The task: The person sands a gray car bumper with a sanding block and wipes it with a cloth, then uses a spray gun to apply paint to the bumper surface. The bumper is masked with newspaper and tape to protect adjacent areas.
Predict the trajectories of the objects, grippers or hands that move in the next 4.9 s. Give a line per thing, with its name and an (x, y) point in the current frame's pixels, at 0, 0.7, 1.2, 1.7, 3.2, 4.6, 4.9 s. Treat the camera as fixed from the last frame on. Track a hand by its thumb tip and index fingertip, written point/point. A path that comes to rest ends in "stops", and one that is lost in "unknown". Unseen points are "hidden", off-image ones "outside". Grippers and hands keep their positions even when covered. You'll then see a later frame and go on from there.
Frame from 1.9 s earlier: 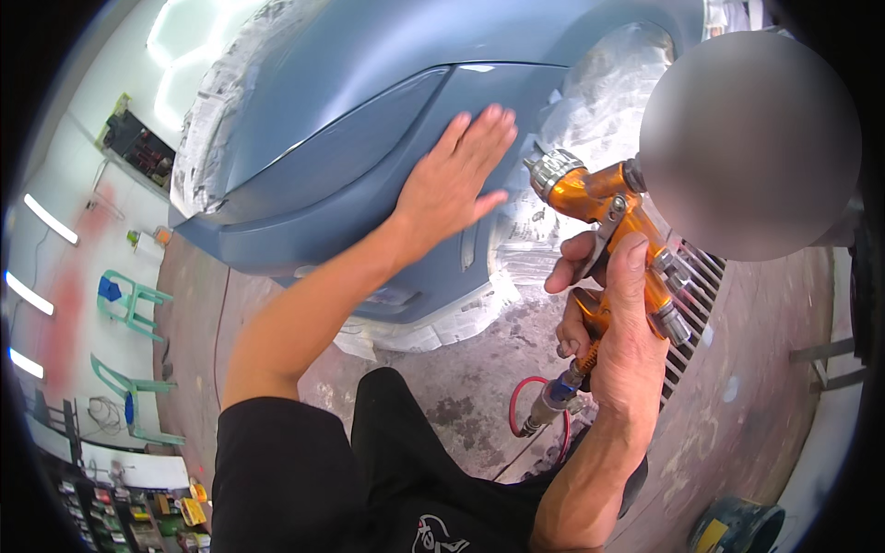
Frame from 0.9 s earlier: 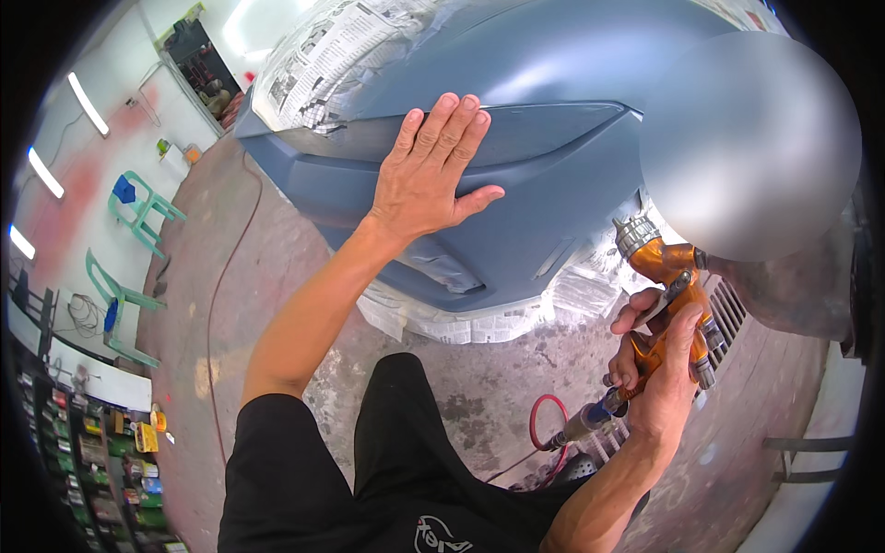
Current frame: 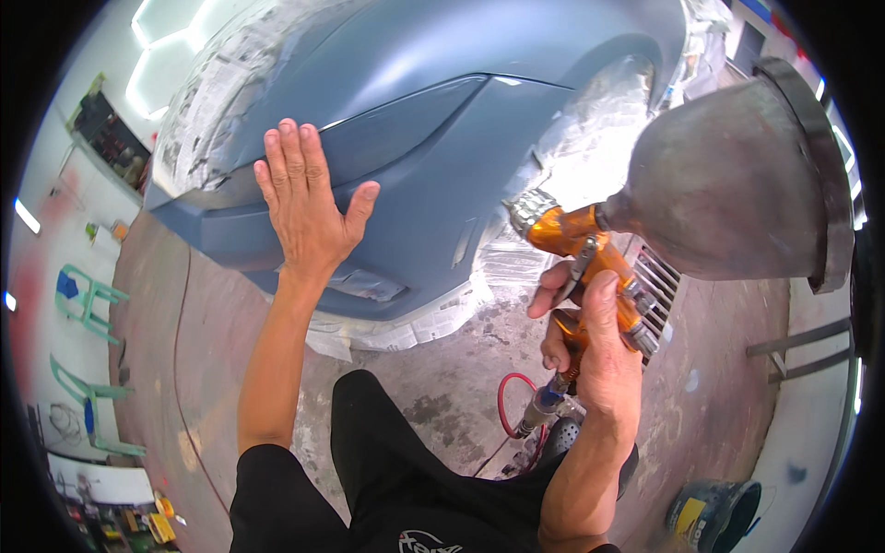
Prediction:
orange spray gun with gray paint cup: (592, 238) (635, 237) (664, 229) (639, 236) (619, 230) (613, 245) (617, 242)
left hand: (372, 184)/(305, 127) (529, 159)/(523, 90) (538, 297)/(540, 276) (462, 285)/(464, 236) (468, 384)/(462, 365) (433, 247)/(419, 188) (480, 210)/(478, 151)
right hand: (607, 262)/(549, 275) (660, 262)/(591, 258) (681, 252)/(621, 252) (660, 243)/(604, 258) (638, 242)/(585, 255) (639, 260)/(578, 265) (638, 256)/(579, 272)

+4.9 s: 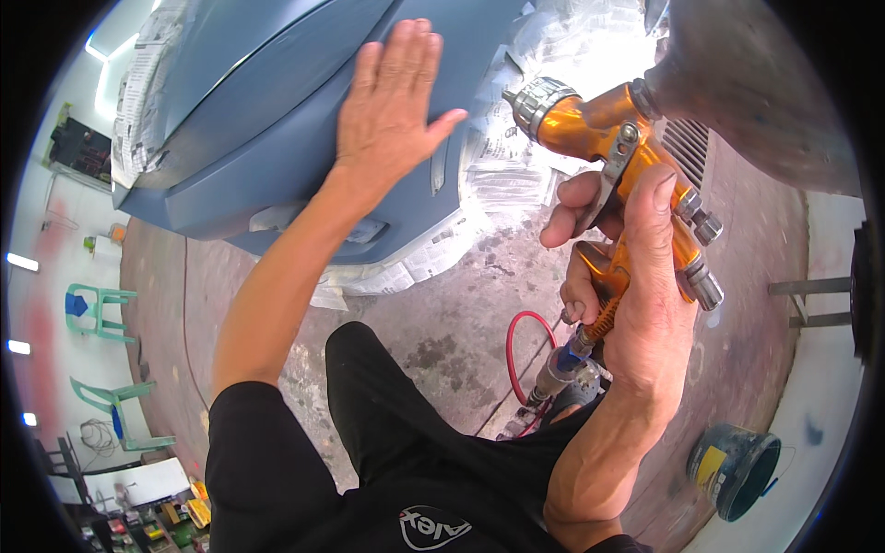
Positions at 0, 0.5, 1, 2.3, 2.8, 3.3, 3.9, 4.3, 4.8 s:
orange spray gun with gray paint cup: (628, 133) (591, 137) (545, 151) (330, 183) (200, 296) (133, 292) (125, 285) (124, 271) (126, 287)
left hand: (458, 124)/(444, 56) (476, 306)/(475, 276) (316, 174)/(277, 141) (358, 321)/(375, 296) (299, 349)/(249, 297) (141, 288)/(160, 282) (130, 275)/(147, 270) (128, 263)/(146, 265) (131, 285)/(147, 280)
right hand: (662, 147)/(578, 180) (622, 157)/(570, 158) (565, 183)/(522, 174) (309, 239)/(356, 240) (194, 378)/(199, 281) (276, 435)/(287, 329) (337, 442)/(359, 347) (342, 447)/(364, 355) (332, 457)/(358, 374)

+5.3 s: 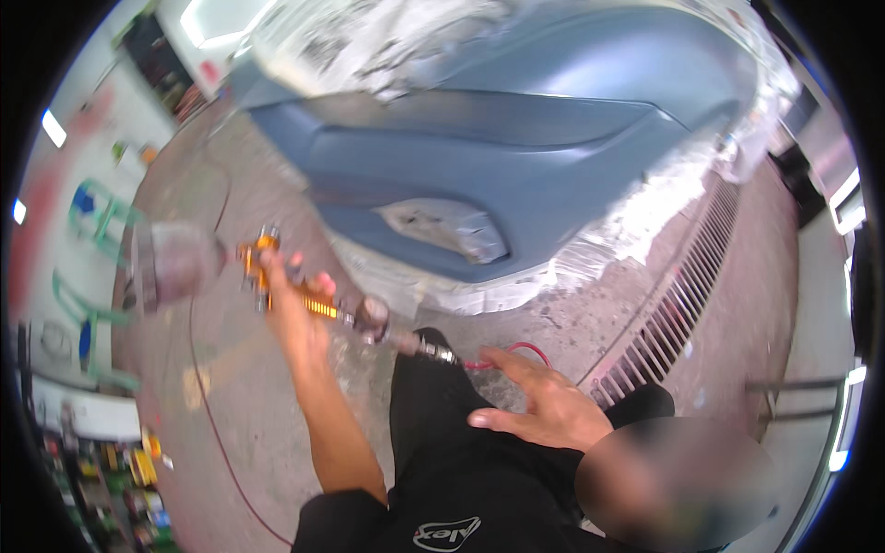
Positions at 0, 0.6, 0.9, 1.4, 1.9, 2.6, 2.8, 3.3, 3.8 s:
orange spray gun with gray paint cup: (254, 260) (530, 294) (677, 234) (759, 231) (770, 239) (769, 237) (771, 236) (767, 238) (763, 234)
left hand: (268, 249)/(287, 250) (565, 380)/(526, 286) (584, 346)/(582, 313) (617, 249)/(630, 182) (634, 177)/(660, 127) (641, 168)/(659, 112) (666, 153)/(687, 104) (668, 263)/(662, 247) (685, 321)/(680, 322)
right hand: (475, 423)/(493, 347) (510, 322)/(528, 272) (677, 251)/(640, 246) (765, 241)/(723, 245) (779, 253)/(741, 240) stops

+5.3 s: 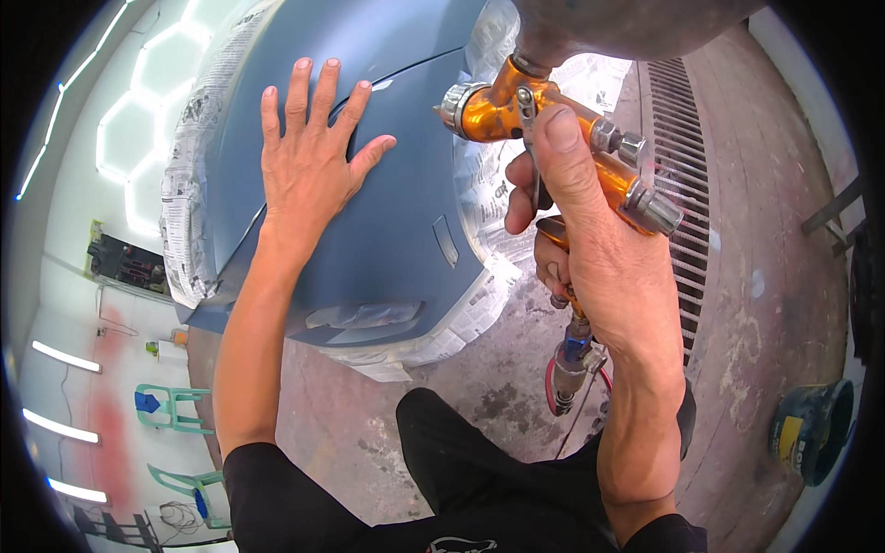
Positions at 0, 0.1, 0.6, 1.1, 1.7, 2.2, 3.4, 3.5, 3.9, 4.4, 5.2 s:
orange spray gun with gray paint cup: (526, 100) (528, 92) (526, 86) (485, 105) (457, 113) (501, 94) (530, 37) (533, 17) (545, 19) outside (568, 37)
left hand: (387, 141)/(363, 90) (375, 143)/(349, 96) (425, 326)/(400, 299) (456, 429)/(441, 415) (453, 430)/(439, 419) (452, 431)/(438, 420) (451, 440)/(438, 427) (454, 442)/(441, 429) (464, 436)/(449, 421) stops
right hand: (553, 100)/(515, 176) (556, 96)/(517, 169) (532, 100)/(512, 121) (507, 107)/(491, 163) (466, 119)/(463, 176) (507, 96)/(501, 156) (540, 25)/(521, 75) (539, 4)/(528, 66) (560, 12)/(542, 76) outside/(571, 45) (583, 35)/(572, 100)

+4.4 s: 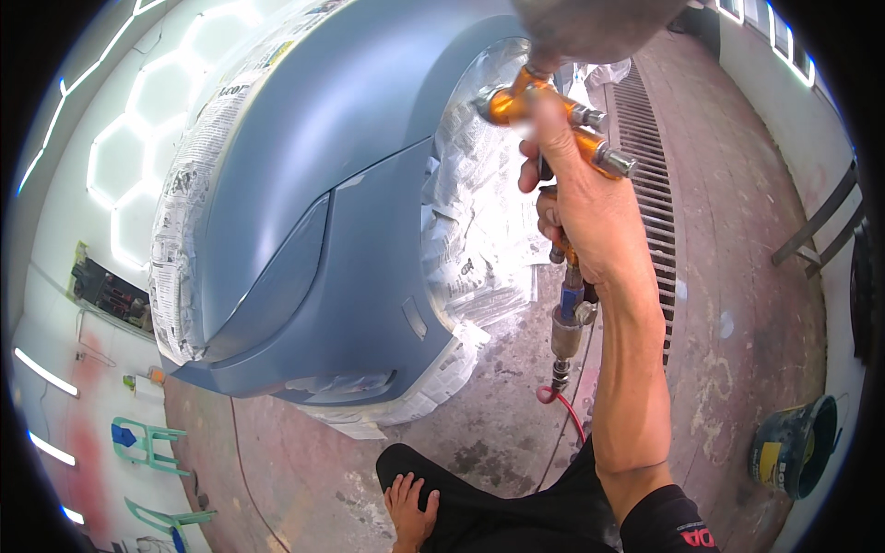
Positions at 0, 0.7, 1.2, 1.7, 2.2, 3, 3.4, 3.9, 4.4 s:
orange spray gun with gray paint cup: (536, 97) (519, 151) (557, 140) (503, 196) (468, 222) (518, 138) (496, 151) (457, 215) (483, 196)
right hand: (535, 97)/(523, 154) (531, 154)/(522, 210) (562, 147)/(551, 200) (504, 205)/(514, 246) (481, 235)/(490, 269) (520, 148)/(528, 202) (500, 163)/(511, 212) (460, 234)/(464, 244) (490, 206)/(493, 239)

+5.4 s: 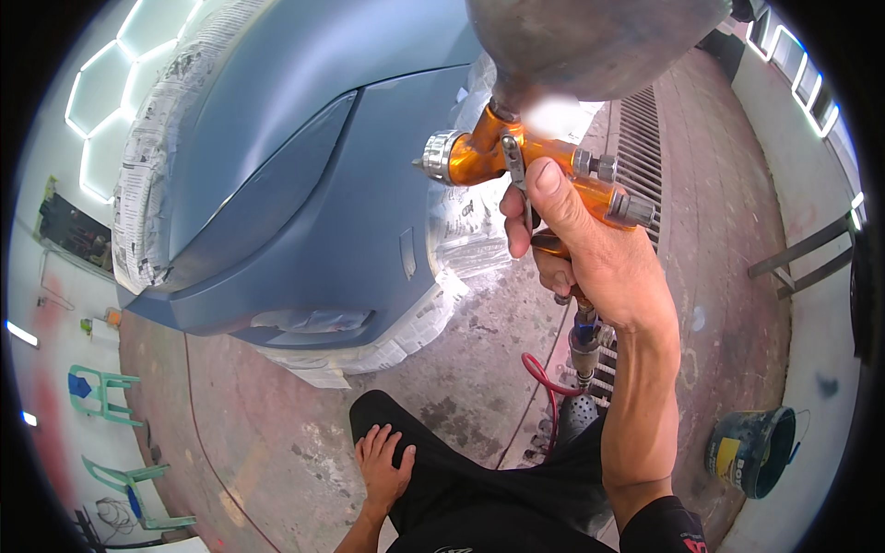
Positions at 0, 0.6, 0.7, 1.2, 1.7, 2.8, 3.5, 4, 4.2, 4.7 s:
orange spray gun with gray paint cup: (509, 144) (602, 110) (591, 111) (487, 146) (374, 221) (279, 281) (333, 273) (298, 283) (318, 270) (266, 300)
right hand: (529, 149)/(510, 205) (612, 119)/(584, 163) (602, 120)/(573, 167) (513, 163)/(492, 197) (364, 260)/(378, 274) (267, 317)/(297, 310) (330, 304)/(330, 296) (303, 310)/(295, 306) (346, 286)/(305, 291) (269, 321)/(271, 329)

